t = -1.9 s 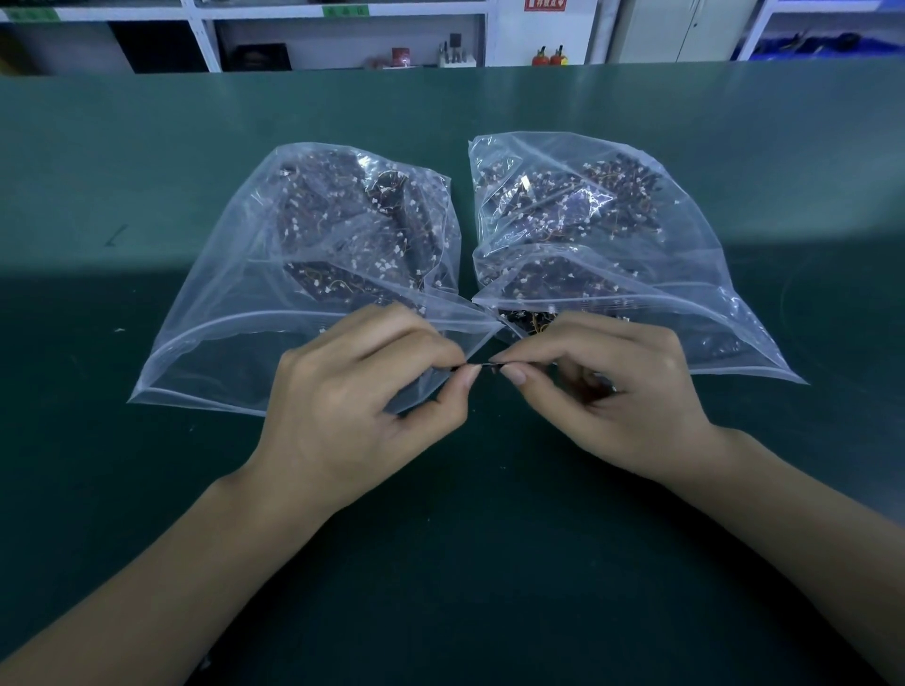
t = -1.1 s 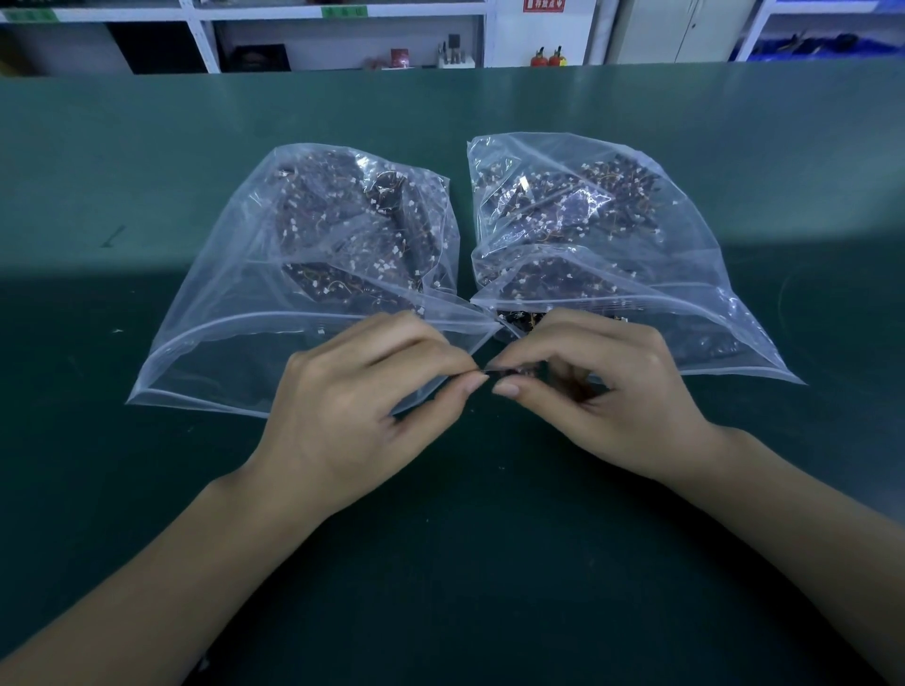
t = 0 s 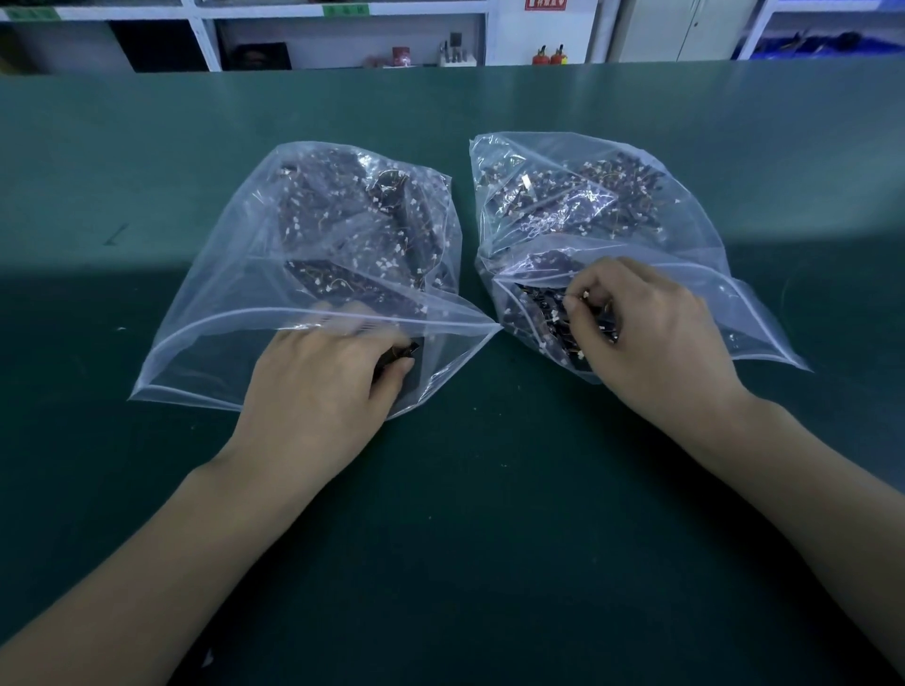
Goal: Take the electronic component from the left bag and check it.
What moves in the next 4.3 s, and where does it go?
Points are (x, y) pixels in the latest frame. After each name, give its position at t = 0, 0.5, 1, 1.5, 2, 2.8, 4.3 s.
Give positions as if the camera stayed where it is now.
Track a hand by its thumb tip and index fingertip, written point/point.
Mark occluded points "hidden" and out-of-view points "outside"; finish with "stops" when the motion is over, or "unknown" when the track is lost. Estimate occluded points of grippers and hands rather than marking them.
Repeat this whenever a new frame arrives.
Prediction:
small black circuit board with wires: hidden hidden (455, 374) (497, 361) (498, 366) (499, 379) (553, 320)
left hand: (400, 355)/(402, 345) (398, 347)/(392, 358) (452, 355)/(449, 334) (469, 367)/(456, 352) (463, 360)/(450, 359) (472, 367)/(459, 370) (396, 350)/(400, 351)
right hand: (581, 306)/(581, 306) (578, 312)/(559, 307) (539, 342)/(514, 334) (516, 347)/(510, 341) (518, 359)/(514, 356) (505, 381)/(508, 353) (563, 327)/(551, 312)

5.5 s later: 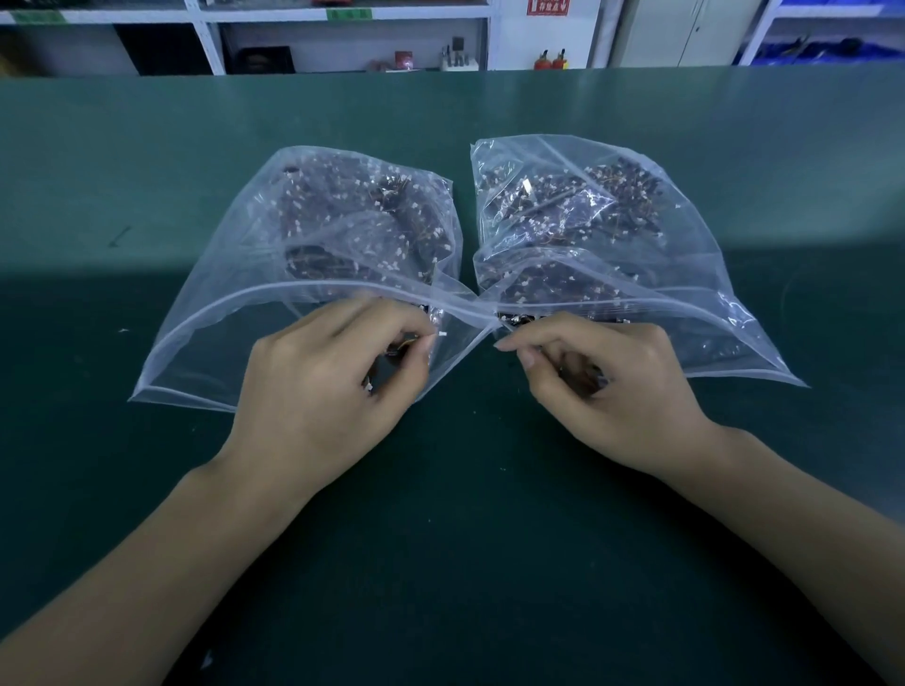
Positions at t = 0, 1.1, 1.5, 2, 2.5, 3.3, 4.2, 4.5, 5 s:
small black circuit board with wires: (431, 334) (508, 365) (503, 363) (492, 356) (493, 362) (491, 368) hidden hidden hidden
left hand: (405, 324)/(409, 340) (464, 365)/(493, 342) (464, 360)/(461, 352) (460, 347)/(450, 350) (463, 354)/(453, 361) (466, 362)/(465, 358) (399, 355)/(412, 338) (396, 352)/(396, 354) (398, 358)/(401, 359)
right hand: (533, 346)/(512, 338) (506, 368)/(510, 362) (518, 365)/(514, 375) (510, 355)/(510, 344) (508, 360)/(508, 355) (501, 364)/(500, 359) (567, 323)/(554, 309) (603, 322)/(553, 292) (570, 324)/(538, 326)

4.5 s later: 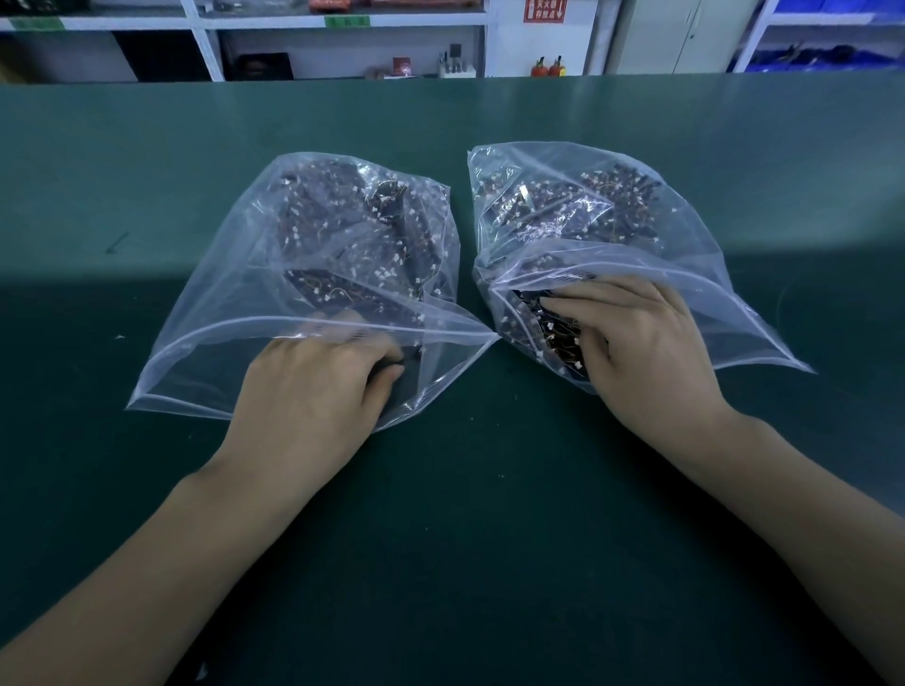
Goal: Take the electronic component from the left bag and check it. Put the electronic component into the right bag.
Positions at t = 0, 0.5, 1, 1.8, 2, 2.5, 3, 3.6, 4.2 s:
small black circuit board with wires: hidden hidden hidden (480, 378) (491, 375) (489, 362) (494, 370) (525, 345) (550, 312)
left hand: (394, 359)/(394, 361) (396, 365)/(399, 366) (454, 359)/(457, 358) (483, 379)/(476, 354) (478, 369)/(464, 361) (462, 352)/(447, 354) (467, 357)/(451, 364) (464, 354)/(439, 371) (419, 331)/(382, 379)
right hand: (601, 328)/(551, 299) (567, 330)/(536, 332) (505, 365)/(492, 302) (500, 380)/(497, 381) (500, 374)/(494, 365) (514, 358)/(513, 355) (512, 362)/(510, 361) (526, 345)/(523, 347) (569, 323)/(583, 325)

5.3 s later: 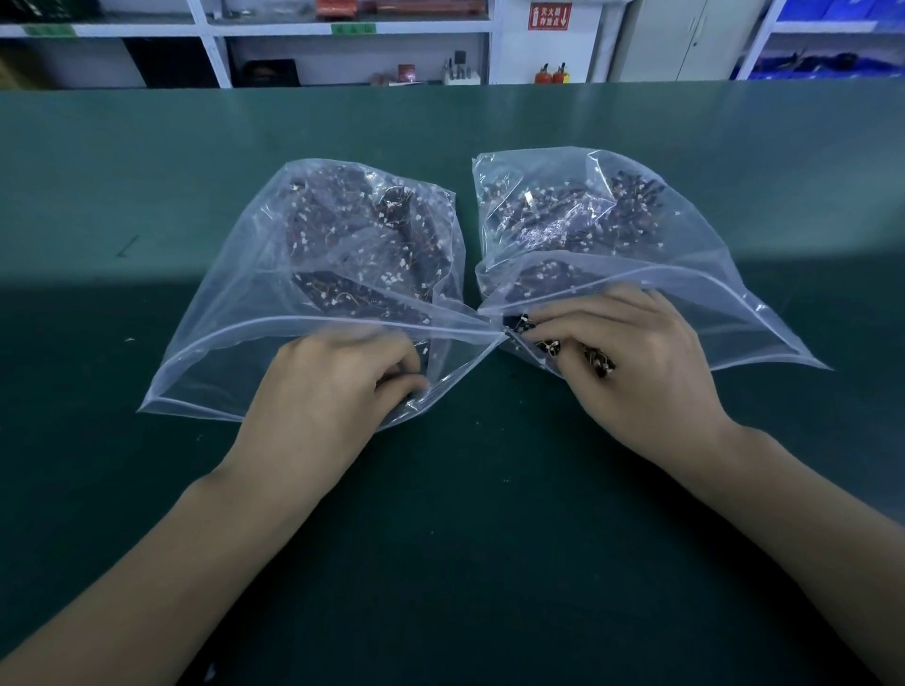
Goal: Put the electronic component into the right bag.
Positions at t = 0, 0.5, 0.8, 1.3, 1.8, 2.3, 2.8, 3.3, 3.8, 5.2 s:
small black circuit board with wires: hidden hidden hidden (508, 370) (500, 379) (498, 383) (493, 382) (567, 326) hidden hidden
right hand: (575, 332)/(539, 332) (537, 356)/(512, 341) unknown

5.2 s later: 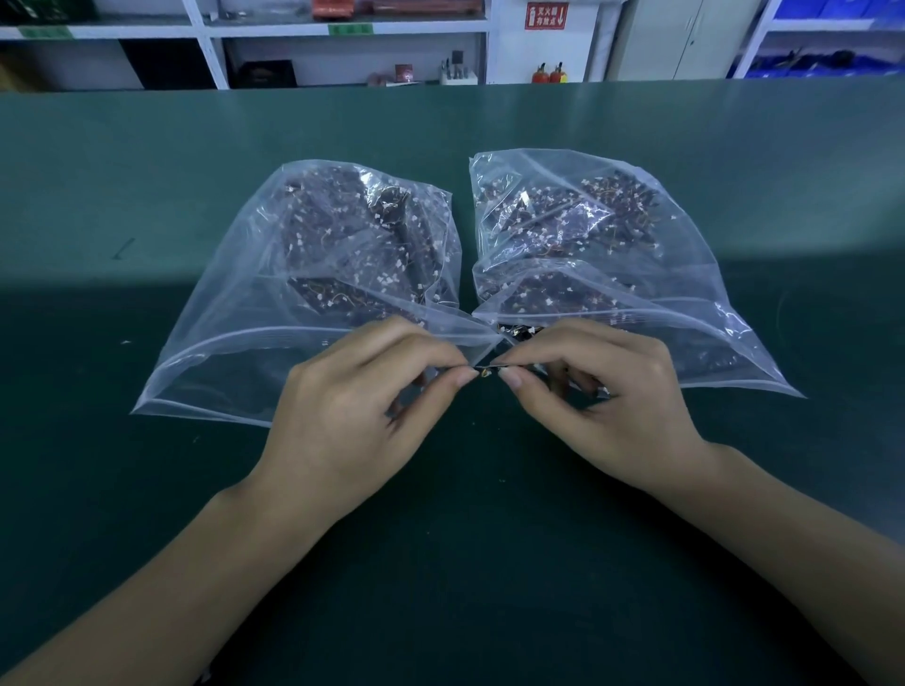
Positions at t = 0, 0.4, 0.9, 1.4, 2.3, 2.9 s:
small black circuit board with wires: (486, 369) (488, 377) (491, 383) (583, 329) (554, 319) hidden
left hand: (452, 358)/(446, 366) (457, 363)/(448, 373) (460, 368)/(451, 380) (469, 371)/(462, 376) (458, 362)/(441, 397) (452, 361)/(430, 396)
right hand: (516, 364)/(510, 364) (514, 369)/(510, 373) (511, 374)/(507, 377) (577, 336)/(564, 352) (563, 320)/(557, 318) (550, 339)/(547, 332)

